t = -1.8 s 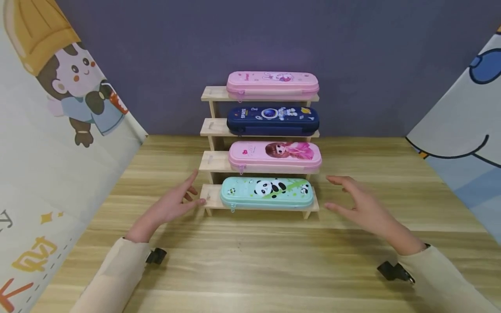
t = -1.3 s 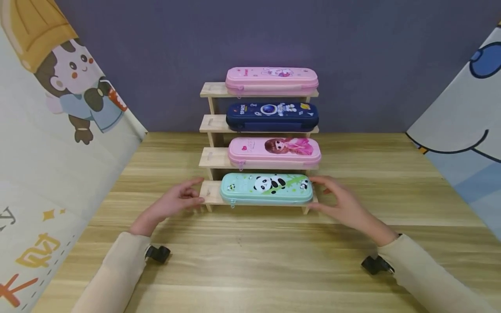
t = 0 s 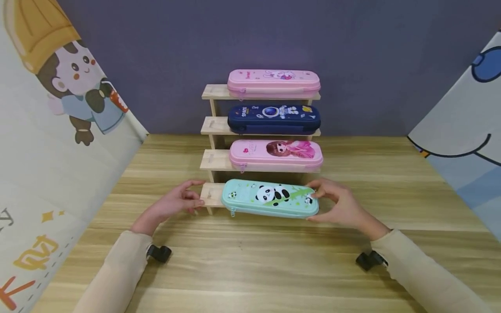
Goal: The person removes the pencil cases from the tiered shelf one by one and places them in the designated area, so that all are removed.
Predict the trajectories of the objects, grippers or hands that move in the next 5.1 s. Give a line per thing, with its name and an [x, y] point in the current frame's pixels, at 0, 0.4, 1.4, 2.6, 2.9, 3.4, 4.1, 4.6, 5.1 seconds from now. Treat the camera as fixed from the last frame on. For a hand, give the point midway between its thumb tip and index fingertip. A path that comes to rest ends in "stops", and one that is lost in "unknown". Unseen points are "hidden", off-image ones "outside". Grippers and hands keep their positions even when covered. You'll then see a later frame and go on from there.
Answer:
mint green panda pencil case: [270, 198] [276, 193] [324, 145] [375, 111] [361, 131] [346, 150] [339, 152] [332, 157] [330, 160]
right hand: [314, 211] [325, 210] [372, 181] [392, 151] [380, 157] [363, 167] [353, 164] [341, 170] [340, 176]

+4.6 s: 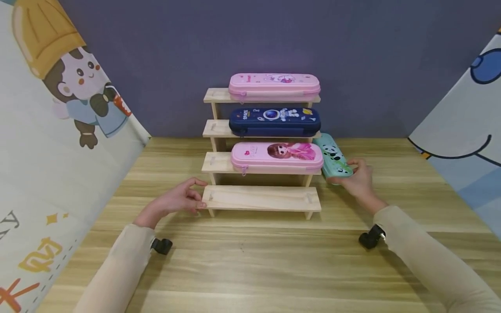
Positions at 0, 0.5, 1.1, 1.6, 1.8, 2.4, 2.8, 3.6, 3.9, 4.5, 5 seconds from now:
pink pencil case with girl picture: [277, 156] [277, 156] [277, 156] [277, 156] [277, 156] [277, 156] [277, 156] [276, 160] [278, 162] [287, 167] [313, 167]
right hand: [342, 172] [341, 178] [345, 175] [349, 163] [350, 160] [339, 155] [324, 158] [314, 163] [317, 170] [330, 179] [357, 183]

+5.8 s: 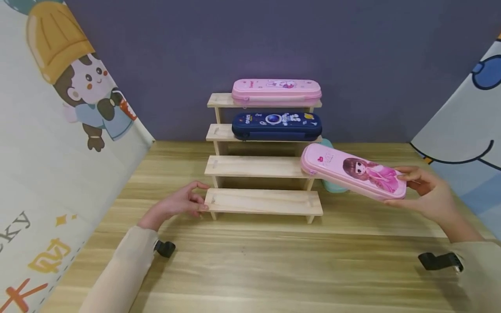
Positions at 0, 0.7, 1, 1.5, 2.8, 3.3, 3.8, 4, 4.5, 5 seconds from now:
pink pencil case with girl picture: [353, 172] [374, 172] [375, 168] [373, 160] [361, 160] [356, 161] [353, 163] [351, 163] [350, 169] [350, 169]
right hand: [398, 193] [417, 195] [417, 192] [402, 182] [381, 172] [373, 173] [370, 177] [370, 177] [380, 169] [365, 150]

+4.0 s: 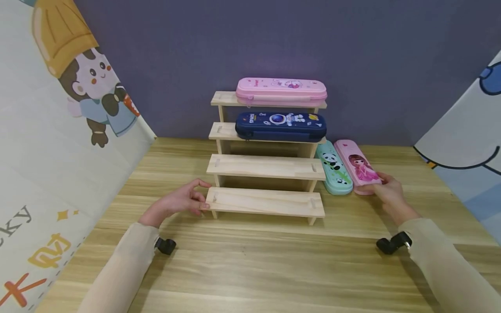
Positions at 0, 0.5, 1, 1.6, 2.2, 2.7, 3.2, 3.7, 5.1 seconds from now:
navy astronaut pencil case: [281, 126] [281, 126] [281, 126] [281, 126] [281, 126] [280, 127] [280, 129] [285, 132] [340, 133]
right hand: [373, 180] [383, 172] [369, 152] [343, 136] [325, 122] [317, 126] [318, 135] [323, 141] [383, 147]

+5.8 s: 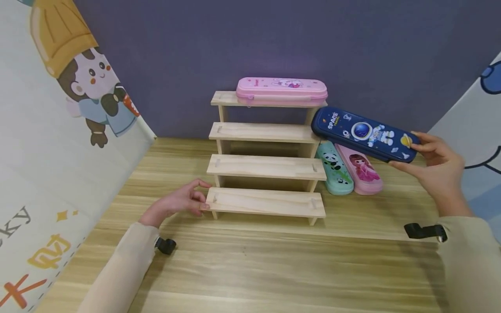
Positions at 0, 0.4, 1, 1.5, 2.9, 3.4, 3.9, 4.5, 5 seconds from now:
navy astronaut pencil case: [365, 135] [374, 136] [380, 137] [389, 139] [389, 161] [387, 163] stops
right hand: [408, 152] [414, 154] [416, 156] [413, 155] [406, 171] [407, 173] [406, 178] [408, 180] [413, 180]

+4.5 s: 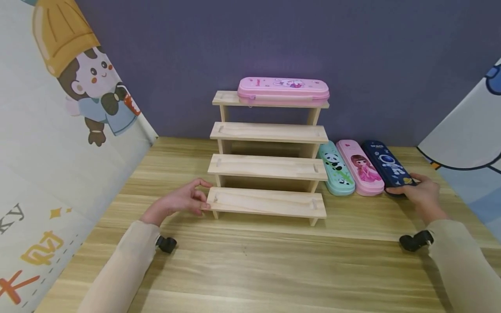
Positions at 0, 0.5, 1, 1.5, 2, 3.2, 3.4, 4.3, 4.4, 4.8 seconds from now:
right hand: [410, 181] [415, 181] [430, 172] [410, 153] [378, 135] [329, 87] [324, 84] [316, 89] stops

